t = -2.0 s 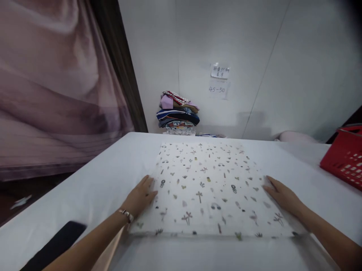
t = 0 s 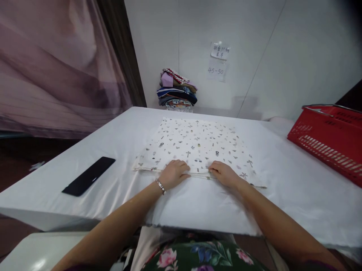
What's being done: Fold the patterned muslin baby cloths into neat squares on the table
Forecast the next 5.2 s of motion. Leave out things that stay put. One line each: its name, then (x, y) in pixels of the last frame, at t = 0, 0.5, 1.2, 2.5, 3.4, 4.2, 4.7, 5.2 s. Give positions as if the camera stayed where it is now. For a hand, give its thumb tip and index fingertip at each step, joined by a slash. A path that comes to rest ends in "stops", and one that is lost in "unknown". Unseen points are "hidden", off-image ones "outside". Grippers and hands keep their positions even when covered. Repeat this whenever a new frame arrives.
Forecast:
white patterned muslin cloth: (199, 145) (198, 144) (197, 144) (198, 144) (196, 143) (197, 143) (197, 145) (192, 143)
left hand: (189, 173)/(188, 171) (188, 169)/(188, 171) (188, 169)/(187, 172) (178, 163)/(183, 160) (204, 177)/(203, 179) (200, 172)/(204, 172) (207, 171)/(213, 165) (208, 161)/(208, 161)
right hand: (211, 170)/(209, 173) (208, 173)/(204, 173) (207, 177)/(204, 175) (216, 168)/(207, 165) (214, 165)/(208, 161) (214, 176)/(208, 172) (217, 170)/(211, 168) (253, 184)/(249, 172)

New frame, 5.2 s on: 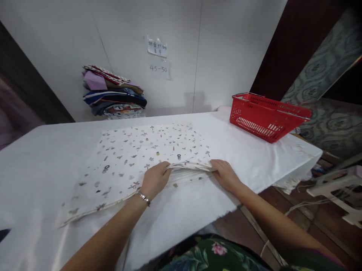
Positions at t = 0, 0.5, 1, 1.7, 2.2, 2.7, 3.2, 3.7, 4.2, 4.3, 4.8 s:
left hand: (170, 169)/(170, 169) (171, 171)/(171, 172) (171, 170)/(171, 171) (171, 175)/(173, 175) (171, 175)/(174, 174) (172, 178)/(176, 177) (173, 180)/(177, 180) (177, 182)/(179, 183) (178, 177)/(178, 179) stops
right hand: (214, 172)/(209, 163) (219, 167)/(217, 166) (219, 167)/(219, 167) (217, 163)/(217, 164) (226, 166)/(227, 169) (228, 172)/(228, 174) (231, 169)/(226, 167) (232, 173)/(228, 172) (212, 181)/(207, 182) (209, 178)/(205, 179) (207, 177)/(205, 180)

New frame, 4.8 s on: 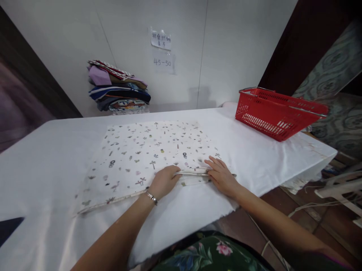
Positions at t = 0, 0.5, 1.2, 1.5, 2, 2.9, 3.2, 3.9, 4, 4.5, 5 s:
left hand: (180, 174)/(181, 174) (181, 180)/(182, 179) (181, 184)/(185, 180) (189, 181)/(192, 180) (194, 182)/(194, 183) (194, 181)/(193, 181) (194, 182)/(197, 178) (195, 183)/(195, 185) (195, 182)/(195, 185) (194, 180)/(194, 182) (194, 180)/(199, 176)
right hand: (210, 175)/(208, 177) (216, 181)/(212, 182) (213, 178)/(209, 178) (212, 178)/(209, 178) (213, 180)/(208, 179) (210, 182)/(205, 177) (213, 181)/(208, 180) (212, 183)/(208, 183) (212, 184)/(208, 183) (211, 181)/(206, 177) (218, 175)/(210, 172)

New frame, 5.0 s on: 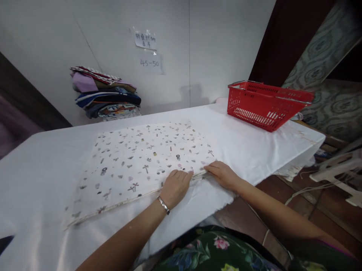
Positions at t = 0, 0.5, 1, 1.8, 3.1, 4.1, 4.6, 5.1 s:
white patterned muslin cloth: (143, 154) (144, 153) (144, 153) (143, 154) (143, 153) (156, 156) (153, 160) (151, 160)
left hand: (187, 179)/(192, 174) (192, 177)/(191, 178) (191, 174)/(191, 174) (191, 175)/(192, 174) (193, 180)/(192, 182) (195, 185)/(199, 180) (171, 191)/(175, 188) (144, 199)/(148, 192)
right hand: (211, 171)/(203, 170) (220, 171)/(212, 164) (231, 170)/(230, 167) (224, 170)/(222, 171) (220, 164)/(226, 169) (226, 163)/(227, 156) (208, 180)/(201, 171) (167, 200)/(162, 193)

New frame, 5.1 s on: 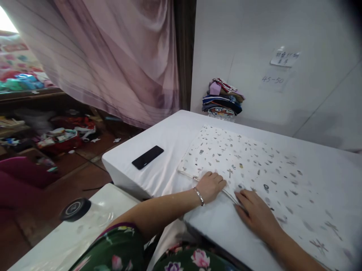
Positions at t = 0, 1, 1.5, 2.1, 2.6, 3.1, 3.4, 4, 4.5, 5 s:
white patterned muslin cloth: (242, 163) (242, 161) (240, 161) (236, 159) stops
left hand: (220, 186)/(224, 184) (172, 165)/(174, 166) (177, 164)/(176, 168) (176, 166)/(175, 170) (175, 166)/(175, 170) (175, 165)/(175, 170) (174, 165)/(175, 169) (174, 163)/(175, 167) (175, 164)/(172, 168) (174, 159)/(173, 166)
right hand: (238, 206)/(234, 196) (210, 188)/(207, 186) (184, 168)/(184, 171) (185, 168)/(186, 171) (181, 175)/(184, 175) (183, 162)/(183, 165) (180, 166)/(181, 171) (183, 162)/(186, 167) (189, 158)/(189, 163) (177, 166)/(179, 169)

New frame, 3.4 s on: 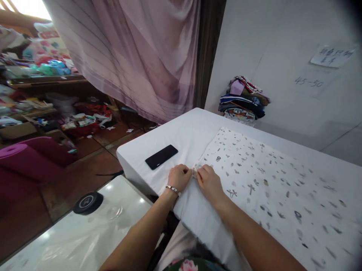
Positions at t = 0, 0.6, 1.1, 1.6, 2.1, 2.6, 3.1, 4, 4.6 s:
left hand: (190, 170)/(190, 175) (190, 168)/(190, 173) (191, 169)/(188, 173) (192, 165)/(189, 171) (192, 169)/(189, 165) (190, 167)/(189, 165) (192, 168)/(189, 166) (217, 193)/(218, 192) (214, 185)/(216, 187)
right hand: (197, 173)/(197, 178) (200, 168)/(203, 175) (209, 166)/(209, 171) (194, 173)/(195, 176) (208, 193)/(203, 180) (274, 241)/(261, 224) (282, 239)/(268, 229) (261, 218)/(253, 211) (259, 219)/(253, 217)

